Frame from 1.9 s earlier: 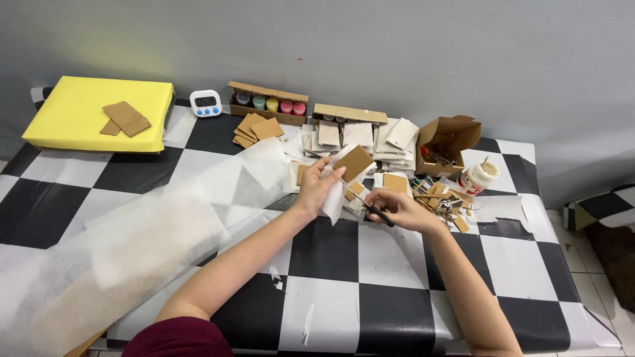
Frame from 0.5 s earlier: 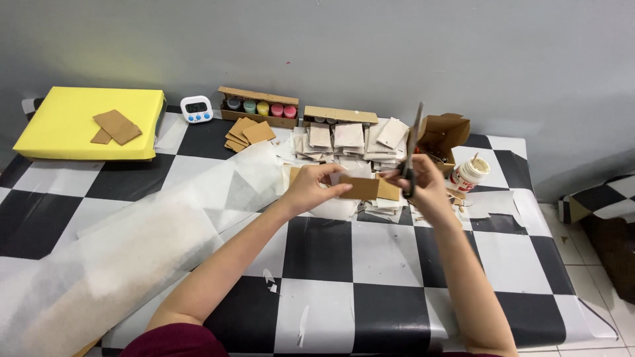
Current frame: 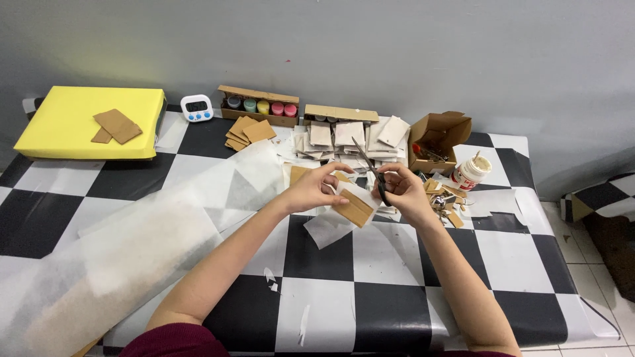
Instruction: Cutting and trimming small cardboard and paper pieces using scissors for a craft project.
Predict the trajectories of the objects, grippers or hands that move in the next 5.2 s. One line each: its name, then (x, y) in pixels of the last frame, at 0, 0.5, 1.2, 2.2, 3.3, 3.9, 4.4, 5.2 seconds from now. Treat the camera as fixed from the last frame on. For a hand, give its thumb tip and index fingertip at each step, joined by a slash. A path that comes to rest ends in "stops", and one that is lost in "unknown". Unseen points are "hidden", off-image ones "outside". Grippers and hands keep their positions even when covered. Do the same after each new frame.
black-handled scissors: (376, 174) (429, 155) (364, 184) (357, 208) (355, 208) (356, 208) (368, 198) (355, 207)
brown cardboard rectangle: (353, 207) (343, 234) stops
white paper rectangle: (359, 195) (396, 183) (334, 178) stops
left hand: (343, 202)/(349, 170) (343, 227)/(349, 212) (345, 190)/(345, 186) (350, 184)/(346, 184) (341, 177)/(343, 183) (345, 185)/(342, 192) (344, 179)/(342, 187) (346, 179)/(341, 188)
right hand: (373, 193)/(380, 168) (409, 169)/(430, 150) (357, 200)/(367, 179) (349, 221)/(353, 208) (349, 220)/(353, 211) (350, 223)/(355, 211) (359, 210)/(363, 199) (350, 222)/(354, 210)

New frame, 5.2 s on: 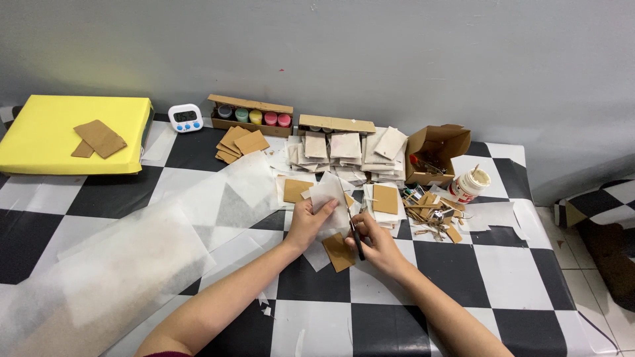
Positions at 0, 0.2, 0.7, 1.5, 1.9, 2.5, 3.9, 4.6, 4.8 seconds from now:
black-handled scissors: (352, 224) (352, 224) (373, 209) (364, 219) (358, 217) (356, 218) (363, 234) stops
white paper rectangle: (329, 198) (329, 198) (325, 195) (320, 187) (321, 185) (321, 184) (331, 196) stops
left hand: (342, 197)/(338, 206) (341, 199)/(338, 207) (333, 195)/(335, 200) (323, 186)/(301, 161) (322, 188)/(290, 154) (332, 193)/(328, 183) (344, 210)/(340, 177) stops
right hand: (347, 239)/(351, 226) (347, 239)/(350, 227) (360, 222)/(365, 211) (351, 229)/(355, 213) (346, 232)/(352, 214) (344, 231)/(350, 213) (357, 250)/(358, 235) (358, 247)/(362, 240) (358, 247)/(362, 240)

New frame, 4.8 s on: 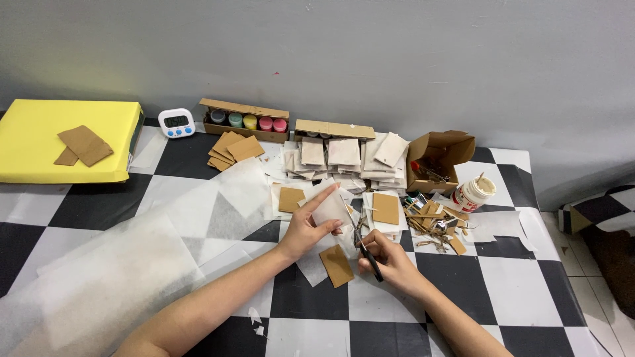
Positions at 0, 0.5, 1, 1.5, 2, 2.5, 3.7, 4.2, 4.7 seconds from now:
left hand: (342, 223)/(337, 186) (341, 223)/(333, 183) (344, 228)/(338, 187) (344, 227)/(338, 186) (344, 230)/(338, 187) (344, 231)/(340, 188) (349, 238)/(344, 188) (348, 236)/(343, 188) (351, 240)/(346, 184)

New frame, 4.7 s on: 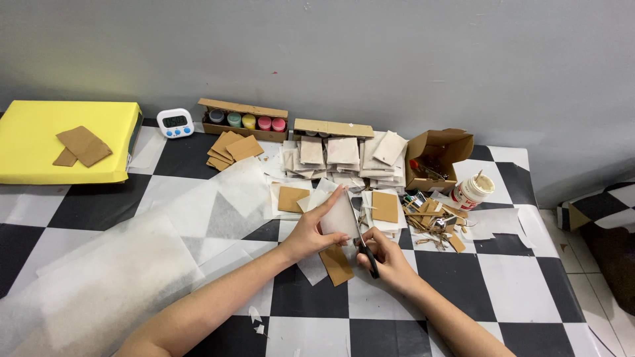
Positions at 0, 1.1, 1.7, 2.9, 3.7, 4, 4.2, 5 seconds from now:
black-handled scissors: (362, 240) (382, 222) (385, 211) (380, 196) (386, 217) (391, 215) (396, 217) (361, 239)
white paper rectangle: (336, 211) (337, 212) (345, 225) (350, 219) (347, 222) (353, 239) (350, 222) (340, 202)
left hand: (350, 239)/(345, 183) (349, 234)/(337, 175) (346, 253)/(342, 183) (342, 221)/(347, 204) (345, 229)/(341, 209) (347, 240)/(344, 230) (344, 223)/(351, 210) (341, 227)/(332, 190)
right hand: (357, 256)/(359, 246) (370, 235)/(377, 224) (365, 230)/(383, 207) (371, 214)/(390, 191) (366, 233)/(377, 214) (369, 229)/(384, 211) (378, 229)/(389, 209) (350, 251)/(352, 236)

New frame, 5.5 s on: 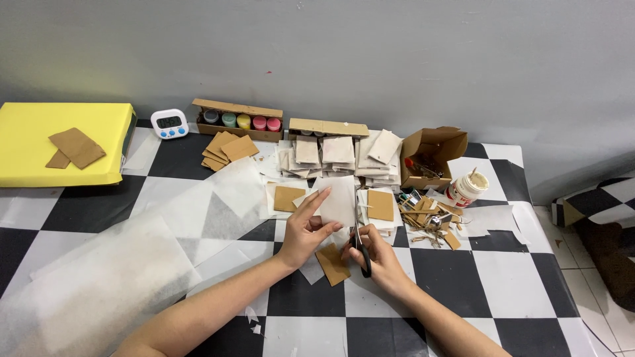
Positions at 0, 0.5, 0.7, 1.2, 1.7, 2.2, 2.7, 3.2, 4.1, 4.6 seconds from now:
black-handled scissors: (357, 236) (357, 235) (357, 235) (358, 235) (358, 234) (358, 233) (359, 231) (374, 223) (388, 215) (393, 215)
white paper rectangle: (336, 201) (335, 200) (335, 200) (336, 202) (337, 202) (338, 203) (339, 204) (340, 204) (349, 233) (351, 225)
left hand: (337, 225)/(327, 188) (336, 224)/(327, 188) (336, 224)/(327, 188) (338, 227)/(329, 189) (339, 228)/(329, 190) (339, 228)/(331, 191) (340, 229)/(332, 192) (340, 229)/(333, 192) (333, 233)/(348, 199) (361, 239)/(361, 226)
right hand: (347, 250)/(347, 238) (348, 249)/(349, 239) (347, 249)/(349, 240) (350, 250)/(352, 240) (350, 248)/(353, 240) (350, 247)/(353, 239) (349, 247)/(352, 238) (361, 235)/(365, 226) (366, 229)/(383, 214) (368, 225)/(388, 213)

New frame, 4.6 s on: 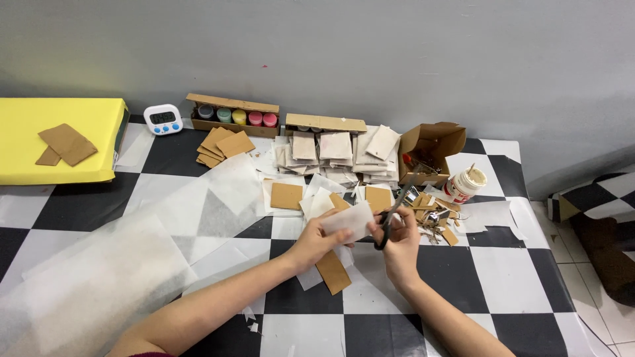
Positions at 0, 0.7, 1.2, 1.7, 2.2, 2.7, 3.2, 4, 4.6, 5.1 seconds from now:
black-handled scissors: (391, 212) (358, 236) (358, 233) (357, 233) (359, 236) (358, 233) (359, 233) (360, 228) (360, 227) (386, 211)
white paper rectangle: (348, 222) (323, 192) (325, 193) (324, 193) (326, 195) (325, 195) (326, 197) (328, 201) (329, 207) (326, 207)
left hand: (359, 236)/(358, 223) (324, 191)/(330, 178) (326, 193)/(331, 179) (326, 193)/(332, 179) (327, 195)/(333, 181) (327, 195)/(333, 180) (332, 196)/(333, 184) (336, 199)/(336, 188) (338, 205)/(338, 194) (335, 206)/(336, 196)
right hand: (366, 222)/(386, 209) (354, 255)/(349, 241) (353, 252)/(354, 240) (354, 253)/(356, 240) (355, 257)/(355, 242) (356, 256)/(356, 242) (351, 252)/(354, 236) (352, 248)/(356, 234) (351, 248)/(355, 234) (369, 226)/(381, 212)

